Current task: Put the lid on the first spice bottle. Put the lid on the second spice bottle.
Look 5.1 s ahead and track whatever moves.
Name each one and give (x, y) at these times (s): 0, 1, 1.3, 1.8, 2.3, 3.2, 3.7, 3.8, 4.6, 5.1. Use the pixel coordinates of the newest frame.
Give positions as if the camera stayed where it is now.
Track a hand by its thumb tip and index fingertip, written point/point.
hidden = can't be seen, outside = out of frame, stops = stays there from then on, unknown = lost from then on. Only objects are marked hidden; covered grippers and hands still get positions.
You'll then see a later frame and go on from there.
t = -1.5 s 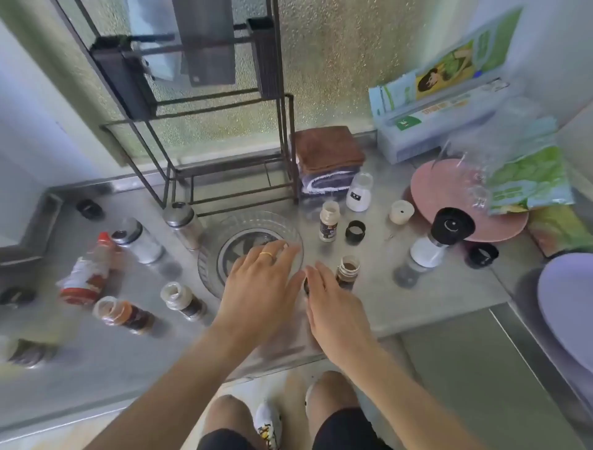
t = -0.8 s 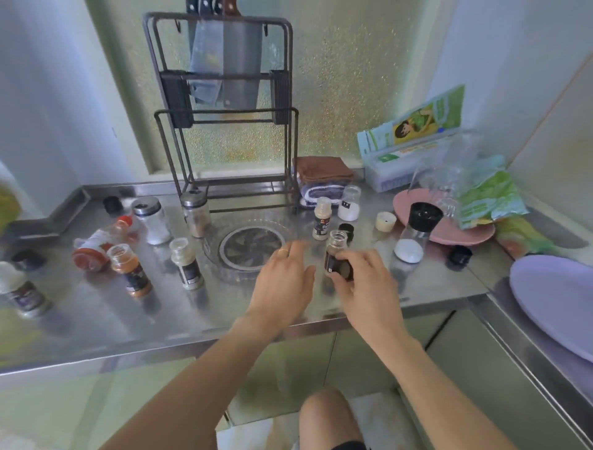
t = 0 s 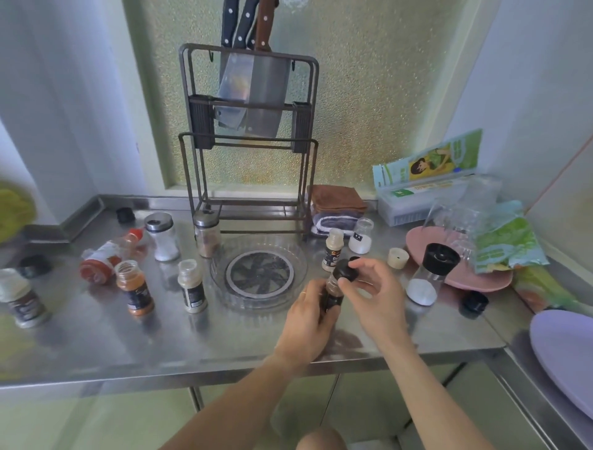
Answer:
black bottle lid: (346, 270) (344, 272) (344, 270) (343, 267) (341, 269) (331, 275) stops
beige spice bottle with dark label: (333, 250) (333, 250) (333, 250) (333, 250) (333, 250) (333, 250) (333, 250) (333, 249) (306, 240) (284, 334)
black bottle lid: (354, 261) (354, 261) (354, 261) (354, 261) (354, 261) (354, 261) (354, 261) (351, 262) (355, 219) (317, 308)
left hand: (336, 308)/(331, 288) (328, 301)/(328, 281) (325, 302)/(328, 279) (325, 302)/(327, 278) (325, 302)/(325, 280) (323, 309)/(317, 273) (333, 256)/(325, 231) (335, 262)/(331, 240) (317, 258)/(303, 228) (279, 315)/(298, 335)
right hand: (340, 283)/(350, 268) (332, 281)/(346, 265) (330, 281)/(340, 253) (329, 268)/(345, 258) (325, 270)/(337, 259) (330, 267)/(347, 248) (353, 259)/(354, 245) (355, 263)/(354, 251) (346, 230)/(367, 217) (326, 328)/(304, 295)

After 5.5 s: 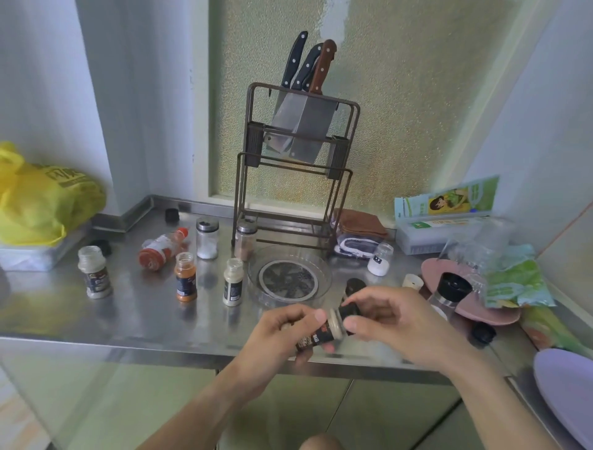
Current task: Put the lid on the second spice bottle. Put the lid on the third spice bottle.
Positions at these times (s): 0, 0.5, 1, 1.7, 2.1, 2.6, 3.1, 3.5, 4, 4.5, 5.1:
beige spice bottle with dark label: (320, 332) (321, 334) (324, 335) (363, 337) (379, 314) (371, 309) stops
black bottle lid: (350, 317) (351, 319) (352, 319) (375, 320) (390, 293) (379, 290) stops
black bottle lid: (482, 333) (482, 333) (482, 333) (482, 333) (482, 333) (482, 333) (482, 333) (480, 329) (387, 330) (255, 267) (246, 269)
left hand: (323, 311)/(327, 333) (325, 316)/(327, 329) (327, 319)/(329, 328) (374, 351)/(352, 334) (372, 351)/(365, 327) (380, 354)/(381, 335) (445, 343)/(441, 320) (452, 337)/(441, 309) (341, 319)/(332, 306) (244, 287)/(226, 268) (249, 287)/(237, 262)
right hand: (343, 323)/(341, 311) (348, 336)/(338, 303) (348, 335)/(344, 302) (361, 346)/(372, 323) (377, 306)/(392, 294) (378, 317)/(394, 297) (463, 341)/(476, 330) (475, 332)/(496, 324) (374, 336)/(383, 325) (244, 271)/(253, 258) (242, 278)/(235, 257)

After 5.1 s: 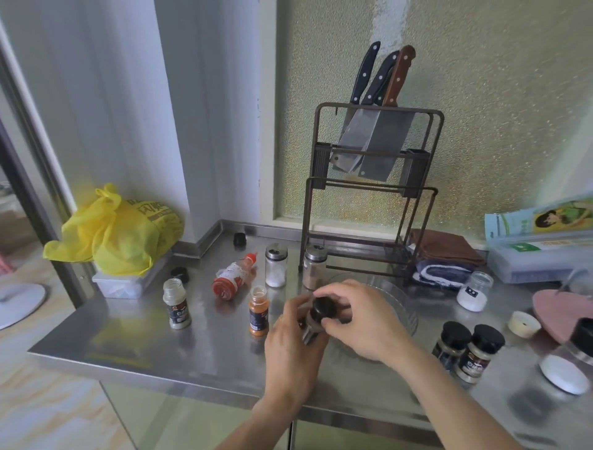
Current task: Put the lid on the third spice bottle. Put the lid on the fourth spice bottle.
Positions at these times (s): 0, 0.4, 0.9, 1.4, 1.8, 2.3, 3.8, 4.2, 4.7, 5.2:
pale spice bottle with black label: (311, 327) (329, 345) (346, 363) (346, 368) (345, 371) (363, 361) (367, 364) stops
black bottle lid: (323, 308) (349, 332) (367, 350) (368, 355) (371, 359) (369, 337) (375, 338) stops
orange spice bottle: (258, 312) (258, 312) (258, 312) (258, 312) (258, 312) (258, 312) (260, 308) (255, 293) (275, 283) (296, 294)
black bottle lid: (179, 275) (179, 275) (179, 275) (179, 275) (179, 275) (179, 275) hidden (201, 231) (273, 240) (295, 255)
left hand: (328, 330)/(313, 301) (352, 357)/(343, 328) (375, 378)/(365, 349) (372, 385)/(362, 352) (374, 386)/(363, 351) (367, 375)/(345, 334) (191, 277)/(194, 265) (216, 242)/(213, 229) (272, 228)/(269, 236) (287, 261)/(300, 243)
right hand: (321, 321)/(312, 295) (345, 344)/(350, 326) (358, 356)/(371, 338) (356, 359)/(377, 348) (364, 372)/(367, 346) (359, 339)/(365, 315) (246, 316)/(263, 295) (240, 307)/(254, 290) (260, 301)/(281, 280) (288, 307)/(300, 284)

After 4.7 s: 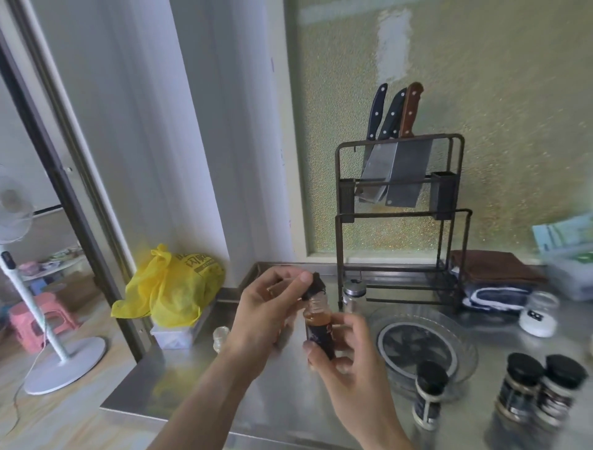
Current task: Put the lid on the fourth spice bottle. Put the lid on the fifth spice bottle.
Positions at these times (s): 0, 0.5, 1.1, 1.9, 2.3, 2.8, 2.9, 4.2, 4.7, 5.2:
orange spice bottle: (319, 327) (341, 336) (332, 361) (332, 388) (337, 390) (338, 391) (339, 389) (355, 379) stops
black bottle lid: (312, 285) (337, 299) (339, 324) (344, 357) (353, 367) (354, 370) (352, 366) (357, 349) stops
black bottle lid: (276, 280) (276, 280) (276, 280) (276, 280) (276, 280) (276, 280) (276, 280) (276, 280) (265, 279) (252, 278)
left hand: (310, 275)/(307, 280) (328, 305)/(338, 286) (352, 353)/(338, 327) (343, 376)/(342, 361) (347, 384)/(344, 366) (349, 387)/(343, 369) (351, 388)/(345, 370) (235, 352)/(199, 334) (228, 348)/(213, 335) (228, 346)/(219, 341)
right hand: (306, 347)/(324, 324) (334, 352)/(344, 326) (329, 334)/(346, 292) (339, 370)/(338, 345) (338, 360)/(355, 362) (337, 368)/(355, 363) (346, 388)/(338, 354) (272, 296)/(268, 279) (273, 283)/(265, 269) (253, 283)/(248, 272)

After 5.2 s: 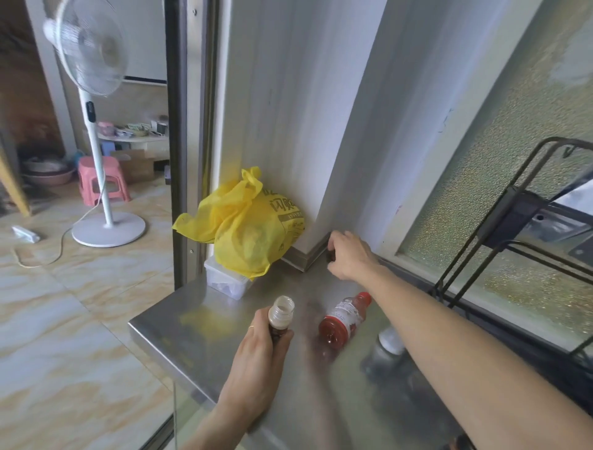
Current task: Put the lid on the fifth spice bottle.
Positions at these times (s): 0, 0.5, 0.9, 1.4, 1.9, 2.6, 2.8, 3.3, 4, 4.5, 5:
cream spice bottle with red and black label: (279, 318) (388, 409) outside outside outside outside outside outside (373, 405) (392, 417) hidden
black bottle lid: (332, 254) (426, 369) outside outside outside outside outside outside (391, 384) (409, 389) (408, 386)
left hand: (289, 332)/(282, 322) (406, 444)/(383, 388) outside outside outside outside outside outside (395, 422)/(382, 398) (414, 442)/(392, 390) outside
right hand: (334, 263)/(331, 246) (424, 392)/(422, 342) outside outside outside outside outside outside outside outside outside

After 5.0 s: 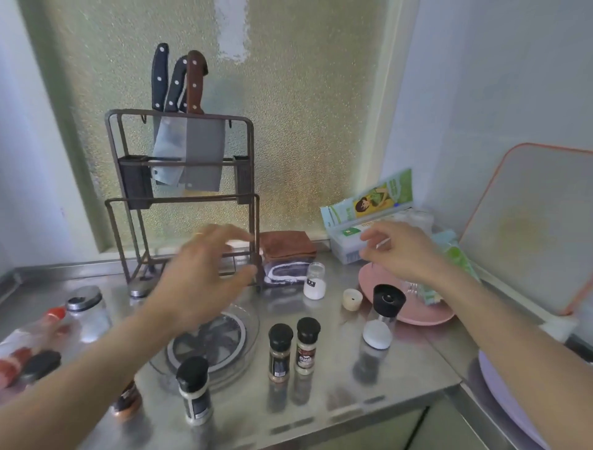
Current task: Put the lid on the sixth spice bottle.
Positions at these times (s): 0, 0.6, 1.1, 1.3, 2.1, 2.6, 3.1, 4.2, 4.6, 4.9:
small clear bottle of white powder: (315, 282) (317, 290) (311, 268) (287, 259) (103, 285) (98, 299) (101, 312) (118, 316) (120, 316) (129, 296)
cream bottle lid: (351, 299) (347, 301) (348, 245) (321, 220) (63, 237) (37, 254) (32, 276) (70, 281) (80, 278) (82, 261)
left hand: (260, 268)/(258, 237) (315, 287)/(326, 266) (315, 279)/(316, 251) (298, 274)/(282, 244) (23, 268)/(94, 277) (41, 326)/(88, 269) (29, 295)/(103, 314) (79, 347)/(85, 298) (100, 341)/(73, 311) (123, 307)/(83, 290)
right hand: (360, 253)/(360, 240) (357, 307)/(349, 294) (339, 252)/(347, 254) (308, 214)/(319, 225) (133, 251)/(61, 222) (92, 266)/(48, 229) (109, 282)/(40, 257) (77, 284)/(92, 255) (60, 277)/(103, 262) (50, 251)/(100, 233)

